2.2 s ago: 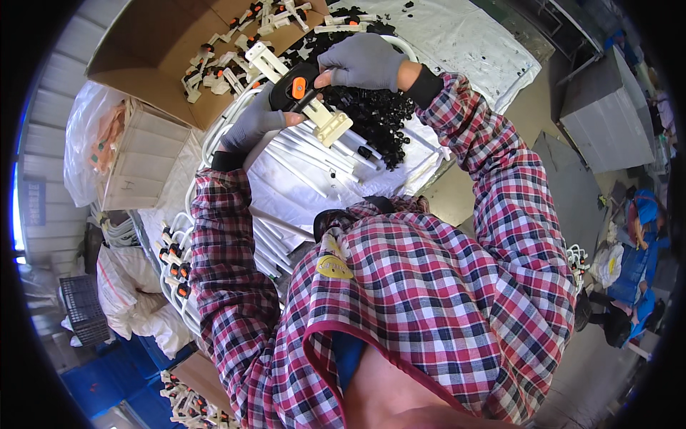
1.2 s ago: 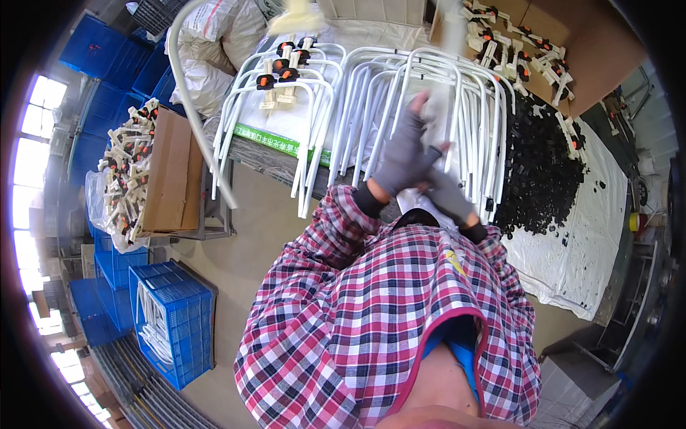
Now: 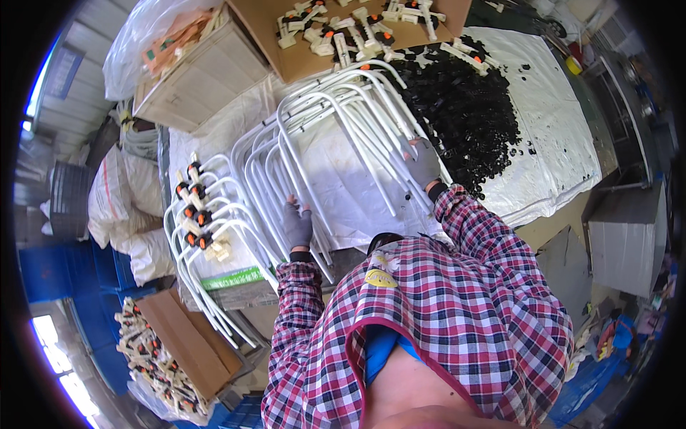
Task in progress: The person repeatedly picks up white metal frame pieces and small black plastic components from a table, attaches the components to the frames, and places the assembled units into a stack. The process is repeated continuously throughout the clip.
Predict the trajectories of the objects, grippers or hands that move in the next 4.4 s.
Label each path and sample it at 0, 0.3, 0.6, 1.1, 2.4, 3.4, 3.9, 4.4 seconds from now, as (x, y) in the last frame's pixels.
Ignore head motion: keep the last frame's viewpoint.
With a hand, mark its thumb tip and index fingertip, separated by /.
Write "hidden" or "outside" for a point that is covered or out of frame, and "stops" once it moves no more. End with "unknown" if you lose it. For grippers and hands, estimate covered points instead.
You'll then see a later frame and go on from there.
white U-shaped tube frame: (322, 82) (323, 81) (336, 24) outside (205, 144) (220, 143) (324, 111) (365, 121)
cream clamp with black and orange hub: (472, 54) (472, 54) (472, 54) (472, 54) (472, 54) (472, 54) (472, 54) (443, 30)
cream clamp with black and orange hub: (464, 59) (464, 59) (464, 59) (464, 59) (464, 59) (464, 59) (464, 59) (448, 28)
small black plastic clip: hidden hidden hidden hidden (443, 140) (482, 152) hidden hidden
left hand: (305, 207)/(290, 195) (315, 184)/(298, 176) (299, 179)/(295, 170) (293, 129)/(276, 106) (222, 175)/(223, 168) (237, 155)/(240, 148) (362, 113)/(350, 86) (402, 97)/(398, 87)
right hand: (409, 156)/(413, 144) (433, 151)/(440, 142) (434, 141)/(448, 129) (474, 113)/(467, 124) (453, 139)/(445, 137) (480, 154)/(467, 154) (469, 106)/(478, 108) (450, 33)/(451, 27)

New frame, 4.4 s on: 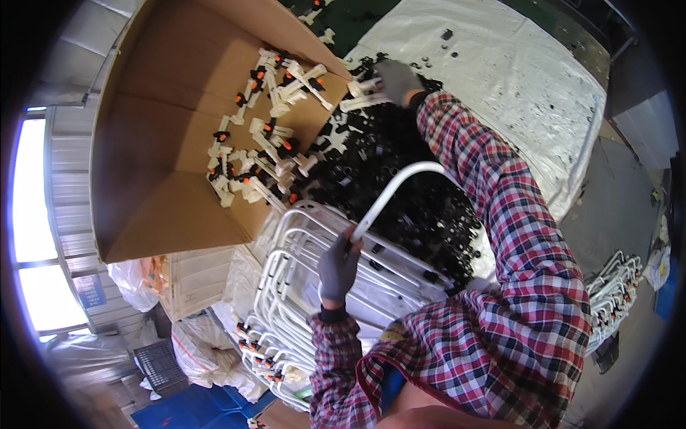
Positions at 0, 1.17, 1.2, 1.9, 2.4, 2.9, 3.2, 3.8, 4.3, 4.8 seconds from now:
white U-shaped tube frame: (354, 236) (266, 348) (265, 347) (264, 332) (327, 312) (292, 283) (271, 313) (266, 314) (266, 308) (276, 338)
cream clamp with black and orange hub: (370, 86) (464, 204) (464, 207) (459, 231) (376, 277) (287, 305) (271, 335) (267, 336) stops
cream clamp with black and orange hub: (367, 102) (500, 317) stops
small black plastic clip: hidden hidden hidden hidden hidden hidden hidden (476, 211) (477, 214) (473, 265)
left hand: (360, 244)/(352, 229) (270, 353)/(273, 349) (269, 350)/(271, 344) (269, 336)/(266, 325) (333, 324)/(303, 300) (299, 302)/(292, 295) (281, 326)/(267, 309) (276, 329)/(261, 312) stops
right hand: (376, 95)/(374, 83) (476, 173)/(462, 175) (476, 175)/(462, 178) (453, 222)/(447, 223) (370, 325)/(359, 286) (457, 248)/(452, 243) (460, 232)/(458, 224) (465, 218)/(468, 203) (467, 220)/(465, 208) (466, 284)/(464, 267)

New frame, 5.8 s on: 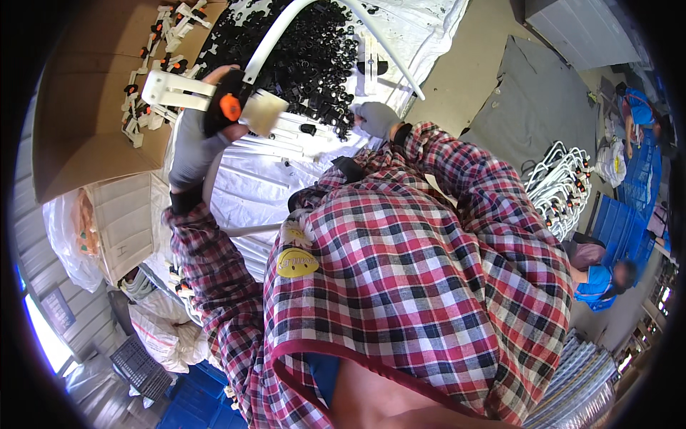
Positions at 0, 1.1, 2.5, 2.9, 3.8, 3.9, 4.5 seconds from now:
white U-shaped tube frame: (238, 94) (246, 100) (243, 120) (212, 78) (211, 303) (218, 315) (201, 329)
cream clamp with black and orange hub: (225, 104) (229, 100) (223, 134) (209, 51) (212, 309) (218, 322) (202, 334)
white U-shaped tube frame: hidden hidden hidden hidden (194, 148) (190, 146) (191, 115)
left hand: (244, 128)/(230, 71) (226, 124)/(248, 73) (234, 171)/(232, 136) (193, 302)/(177, 307) (267, 277)/(256, 280) (262, 300)/(255, 309) (194, 317)/(199, 322)
right hand: (354, 123)/(356, 117) (263, 85)/(248, 67) (358, 70)/(362, 60) (373, 72)/(389, 93) (338, 156)/(339, 155) (338, 143)/(339, 143) (322, 138)/(325, 128)

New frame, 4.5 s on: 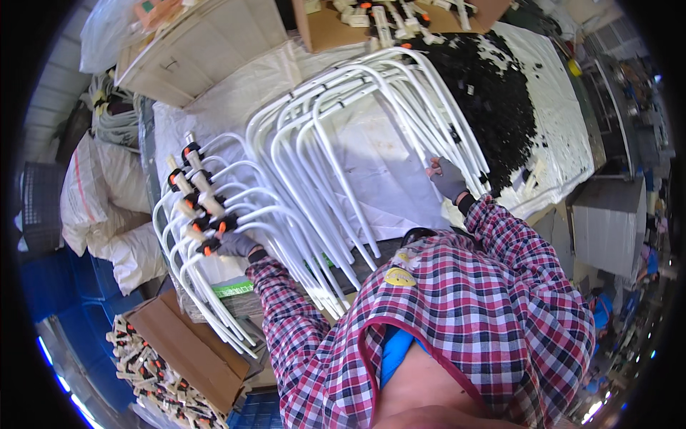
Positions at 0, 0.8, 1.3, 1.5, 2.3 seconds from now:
white U-shaped tube frame: (212, 243) (212, 197) hidden hidden hidden
cream clamp with black and orange hub: (209, 248) (209, 197) hidden hidden hidden
white U-shaped tube frame: (343, 73) outside (349, 70) (313, 92) (250, 131)
left hand: (216, 229)/(213, 237) (215, 189)/(198, 202) (343, 81)/(341, 60) (309, 101)/(315, 93) (250, 144)/(254, 141)
right hand: (431, 169)/(435, 163) (464, 121)/(445, 145) (513, 142)/(500, 168) (477, 124)/(468, 138) (450, 132)/(456, 124)

